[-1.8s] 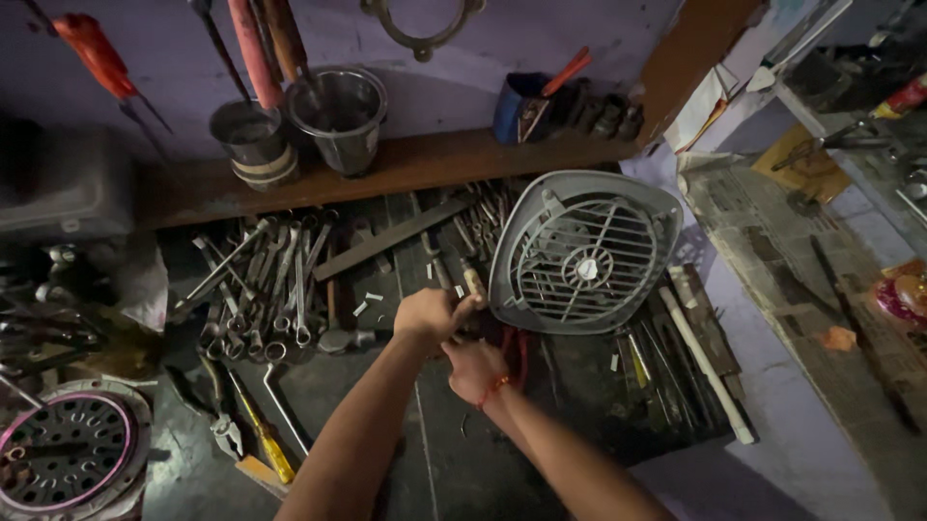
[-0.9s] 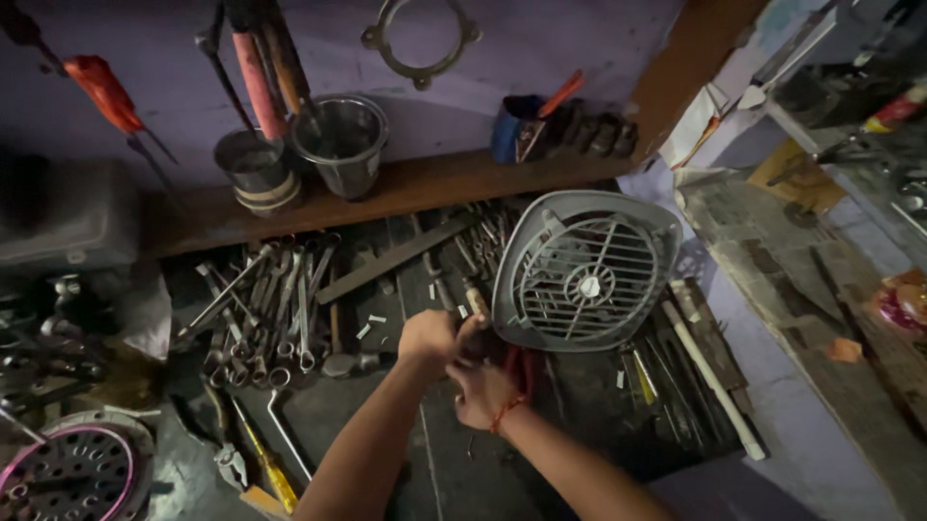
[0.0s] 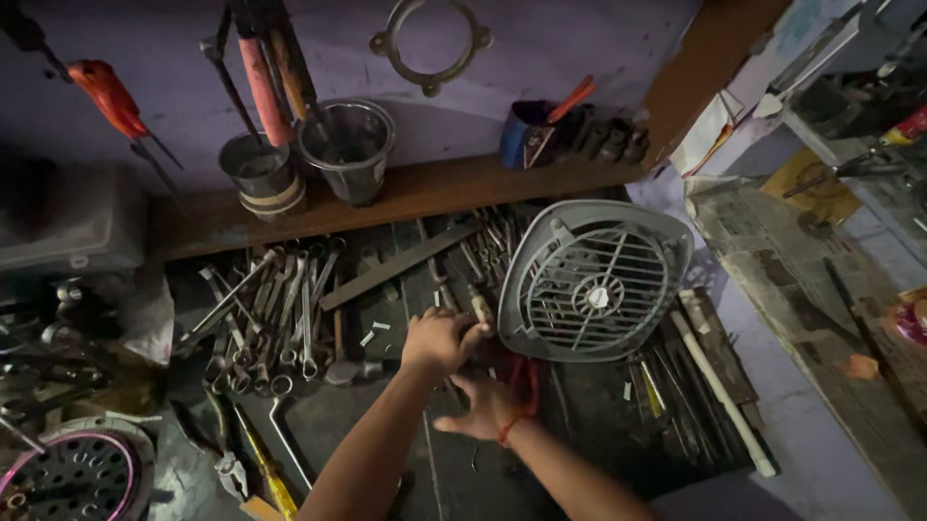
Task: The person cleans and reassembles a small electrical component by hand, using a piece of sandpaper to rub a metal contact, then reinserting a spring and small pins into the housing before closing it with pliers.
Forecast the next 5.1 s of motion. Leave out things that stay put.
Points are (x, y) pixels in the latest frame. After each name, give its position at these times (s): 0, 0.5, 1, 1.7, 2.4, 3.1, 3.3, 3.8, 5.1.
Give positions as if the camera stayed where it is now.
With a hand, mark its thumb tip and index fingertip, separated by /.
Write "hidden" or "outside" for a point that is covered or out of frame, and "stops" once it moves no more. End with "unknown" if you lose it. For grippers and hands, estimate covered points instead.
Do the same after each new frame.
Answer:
brown piece of sandpaper: (463, 386) (462, 385) (461, 387) (466, 388) (476, 371) (474, 374) (476, 375) (479, 377) hidden
right hand: (441, 426)/(444, 376) (453, 421)/(453, 370) (457, 442)/(451, 384) (440, 408)/(448, 376) (457, 395)/(448, 374) (470, 404)/(446, 371) (472, 408)/(447, 369) (470, 407)/(448, 373) (449, 416)/(449, 384)

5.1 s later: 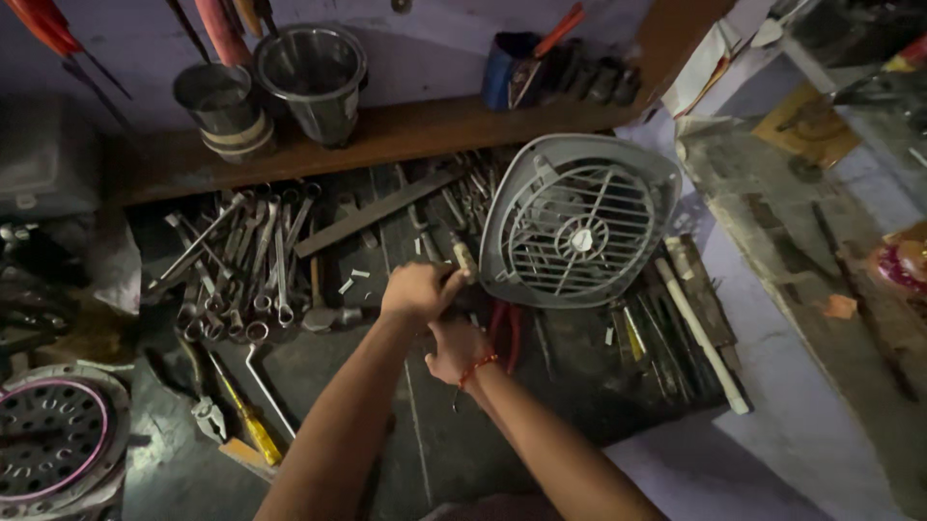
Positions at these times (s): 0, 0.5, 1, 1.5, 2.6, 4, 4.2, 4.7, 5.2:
right hand: (428, 358)/(428, 327) (427, 358)/(426, 323) (429, 365)/(433, 316) (419, 363)/(427, 314) (408, 356)/(417, 320) (412, 365)/(427, 317) (411, 347)/(422, 316) (421, 368)/(425, 313) (428, 360)/(433, 309)

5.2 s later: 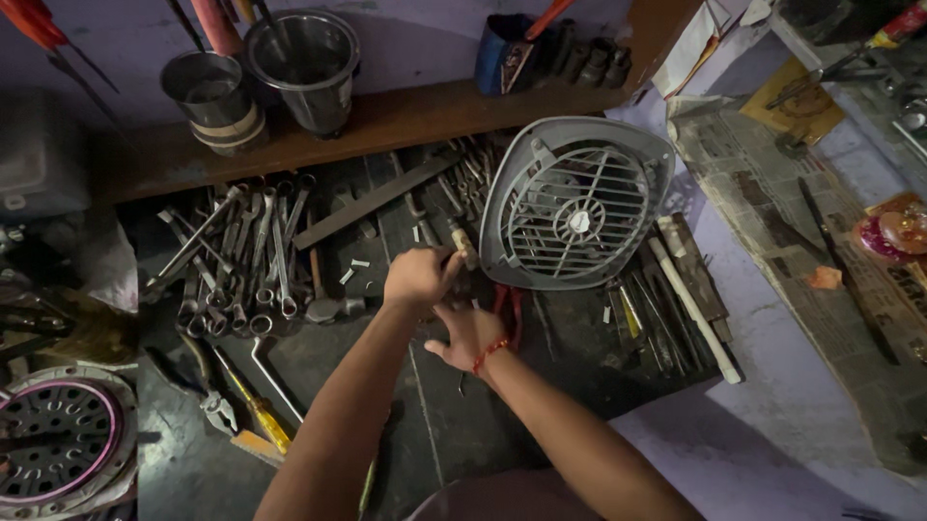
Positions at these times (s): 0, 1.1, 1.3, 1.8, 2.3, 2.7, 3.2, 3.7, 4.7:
rusty rectangular metal component: (452, 291) (451, 281) (453, 283) (466, 295) (443, 305) (441, 301) (434, 293) (425, 296) (425, 293)
brown piece of sandpaper: (458, 301) (489, 295) (485, 292) (496, 274) (491, 267) (495, 269) (461, 278) (446, 276) hidden
left hand: (464, 255)/(453, 260) (459, 262)/(445, 270) (462, 266)/(451, 271) (473, 271)/(485, 280) (477, 276)/(461, 275) (475, 284)/(476, 279) (443, 319)/(426, 301) (437, 313)/(427, 297) (438, 312)/(420, 301)
right hand: (429, 346)/(432, 296) (499, 307)/(488, 297) (498, 305)/(485, 295) (507, 290)/(494, 277) (501, 275)/(488, 253) (490, 276)/(487, 246) (457, 289)/(459, 275) (440, 296)/(438, 274) (440, 296)/(441, 280)

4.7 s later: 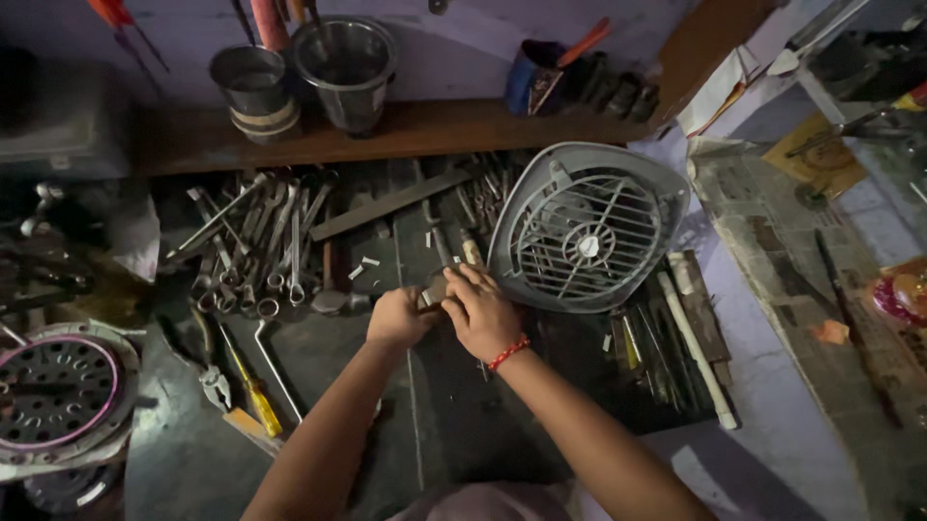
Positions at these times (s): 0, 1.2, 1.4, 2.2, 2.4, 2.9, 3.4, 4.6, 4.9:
brown piece of sandpaper: hidden hidden hidden hidden hidden hidden (520, 294) (457, 276) (460, 257)
left hand: (442, 316)/(425, 303) (433, 310)/(434, 296) (435, 313)/(431, 305) (431, 311)/(427, 302) (431, 312)/(431, 302) (433, 312)/(430, 302) (441, 318)/(440, 295) (448, 306)/(456, 291) (455, 322)/(452, 289)
right hand: (445, 300)/(448, 285) (435, 303)/(423, 284) (439, 302)/(428, 283) (439, 319)/(426, 293) (441, 317)/(421, 296) (433, 324)/(417, 305) (534, 288)/(528, 276) (449, 310)/(440, 278) (452, 270)/(449, 252)

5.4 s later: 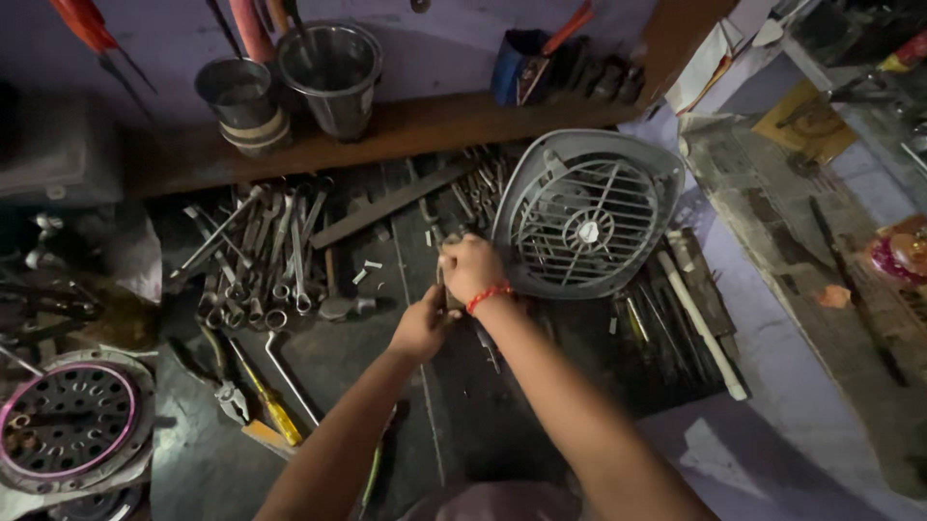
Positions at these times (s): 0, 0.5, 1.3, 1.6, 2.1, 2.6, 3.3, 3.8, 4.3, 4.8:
brown piece of sandpaper: (453, 243) (457, 272) (456, 271) (455, 238) (452, 289) (441, 291) (503, 276) (435, 291) (442, 292) (505, 275)
right hand: (443, 257)/(446, 254) (447, 285)/(449, 278) (448, 291)/(449, 284) (445, 252)/(448, 251) (467, 299)/(451, 293) (462, 298)/(448, 297) (511, 293)/(502, 280) (459, 301)/(444, 295) (465, 305)/(449, 298) (520, 291)/(513, 279)

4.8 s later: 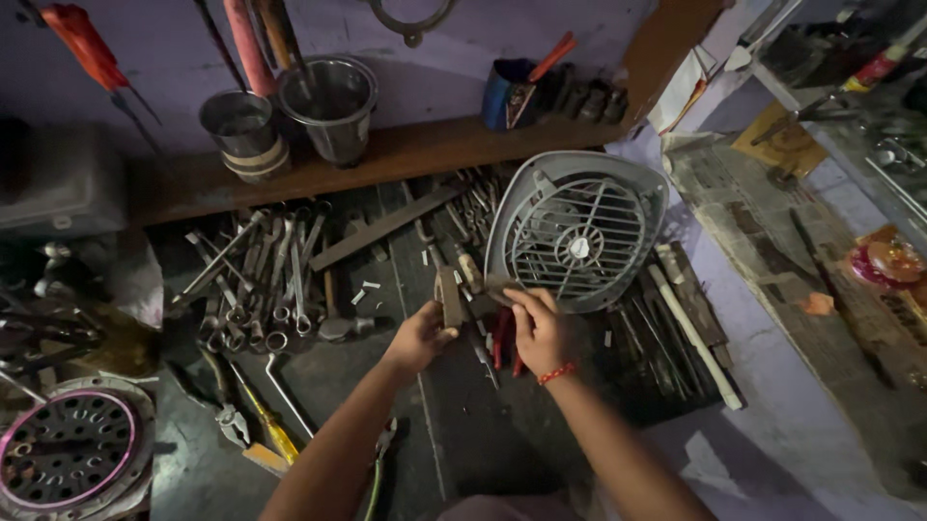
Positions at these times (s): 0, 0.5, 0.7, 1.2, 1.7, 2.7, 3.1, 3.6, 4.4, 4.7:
rusty rectangular metal component: (449, 298) (456, 296) (456, 303) (435, 316) (434, 316) (423, 323) (432, 322) (440, 314) stops
brown piece of sandpaper: (501, 288) (504, 286) (506, 292) (460, 291) (465, 278) (430, 309) (462, 289) (498, 276) hidden hidden
left hand: (455, 332)/(455, 308) (454, 323)/(462, 312) (448, 305)/(454, 300) (438, 330)/(415, 311) (440, 331)/(417, 315) (438, 340)/(434, 319) (441, 338)/(432, 325) (442, 334)/(430, 322) (428, 292)/(425, 313) (427, 293)/(424, 313)
right hand: (516, 304)/(509, 292) (518, 303)/(514, 291) (520, 305)/(516, 293) (467, 301)/(457, 295) (455, 300)/(451, 293) (431, 325)/(432, 322) (447, 306)/(448, 304) (459, 296)/(454, 295) (454, 298)/(460, 297) (456, 305)/(462, 304)

